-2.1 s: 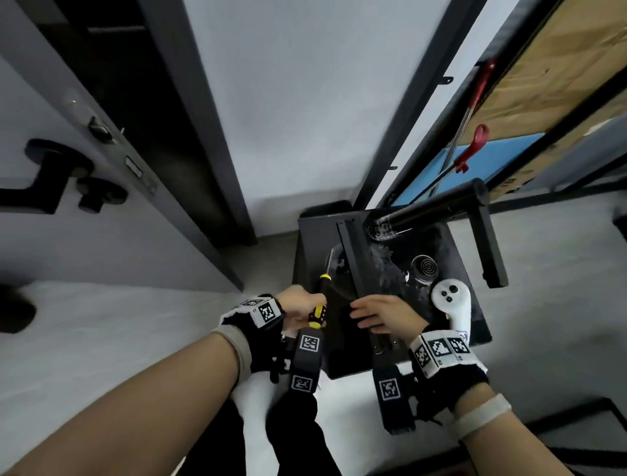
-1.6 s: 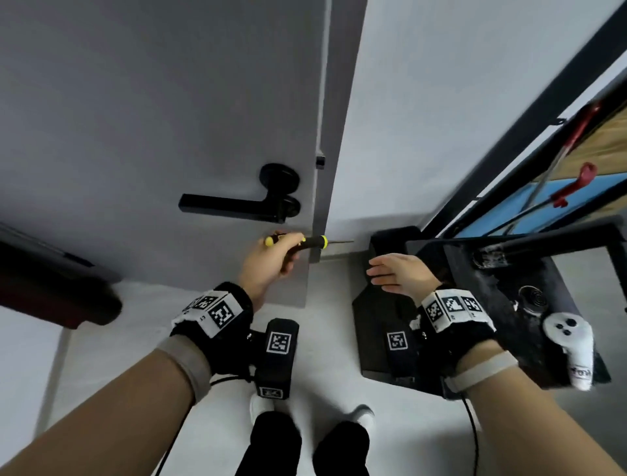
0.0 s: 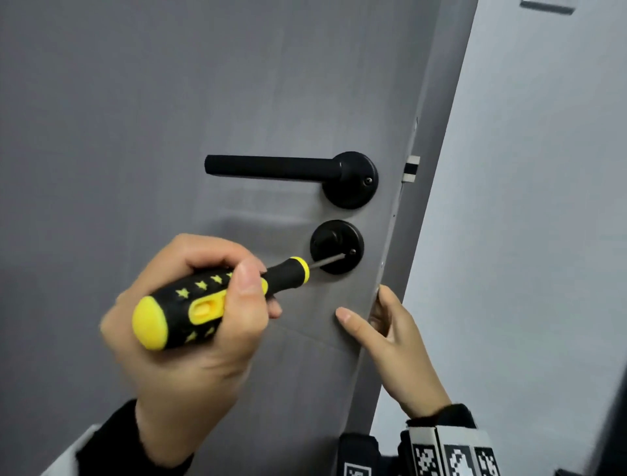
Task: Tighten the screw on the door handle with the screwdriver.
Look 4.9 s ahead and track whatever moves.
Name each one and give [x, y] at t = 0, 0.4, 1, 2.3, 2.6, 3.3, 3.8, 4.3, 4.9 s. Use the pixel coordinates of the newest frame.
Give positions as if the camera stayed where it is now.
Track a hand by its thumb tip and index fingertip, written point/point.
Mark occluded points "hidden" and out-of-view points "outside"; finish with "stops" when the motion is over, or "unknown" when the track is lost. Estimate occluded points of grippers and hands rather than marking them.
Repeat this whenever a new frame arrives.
black and yellow screwdriver: hidden hidden [232, 288] [277, 267] [284, 256] [278, 265] [282, 266] [282, 263] [259, 260]
grey door with black handle: [196, 226] [192, 220] [196, 212] [191, 217] [188, 215] [179, 215] [183, 218] [182, 212] [186, 212]

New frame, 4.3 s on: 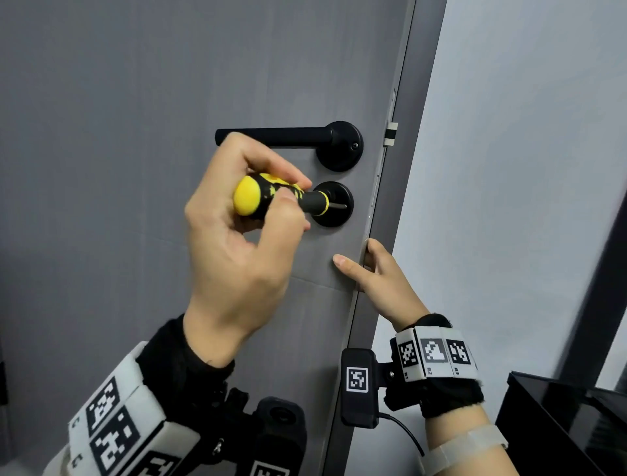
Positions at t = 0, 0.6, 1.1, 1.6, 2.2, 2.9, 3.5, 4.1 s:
black and yellow screwdriver: [296, 200] [278, 204] [278, 205] [283, 199] [280, 206] [289, 209] [278, 202] [285, 220]
left hand: [288, 173]/[301, 179] [254, 178]/[264, 187] [251, 178]/[231, 172] [276, 136]/[264, 165] [255, 151]/[269, 153] [288, 182]/[256, 184] [260, 145]/[263, 152] [277, 175]/[287, 177]

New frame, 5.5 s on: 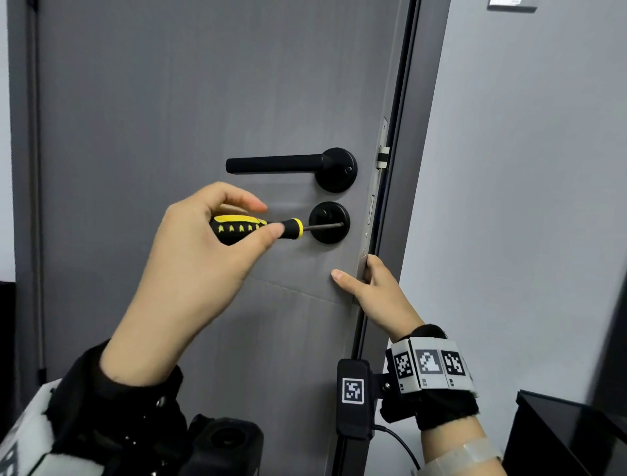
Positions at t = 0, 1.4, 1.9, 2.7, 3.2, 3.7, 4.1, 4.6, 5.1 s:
left hand: [283, 216]/[271, 212] [260, 181]/[277, 216] [252, 179]/[266, 218] [250, 195]/[253, 187] [244, 186]/[268, 236] [271, 199]/[262, 221] [259, 219]/[259, 211] [243, 200]/[264, 221] [275, 210]/[271, 228]

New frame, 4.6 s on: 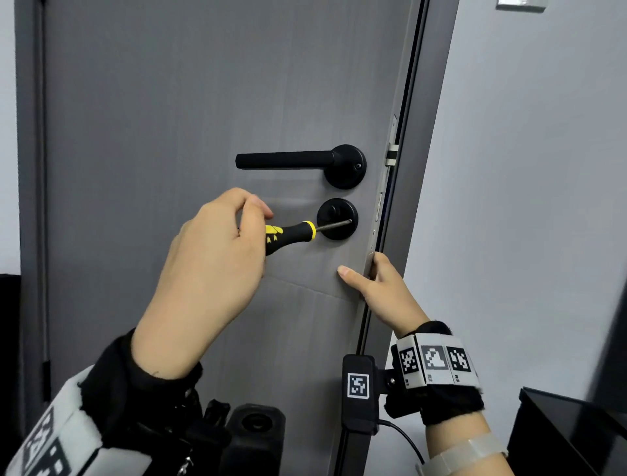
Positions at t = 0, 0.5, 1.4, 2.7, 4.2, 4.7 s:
black and yellow screwdriver: [283, 236] [286, 232] [287, 227] [298, 223] [287, 225] [295, 235]
left hand: [257, 195]/[277, 216] [289, 206]/[284, 223] [296, 231]/[311, 221] [308, 213]/[313, 228] [276, 201]/[296, 220] [289, 269]/[301, 247]

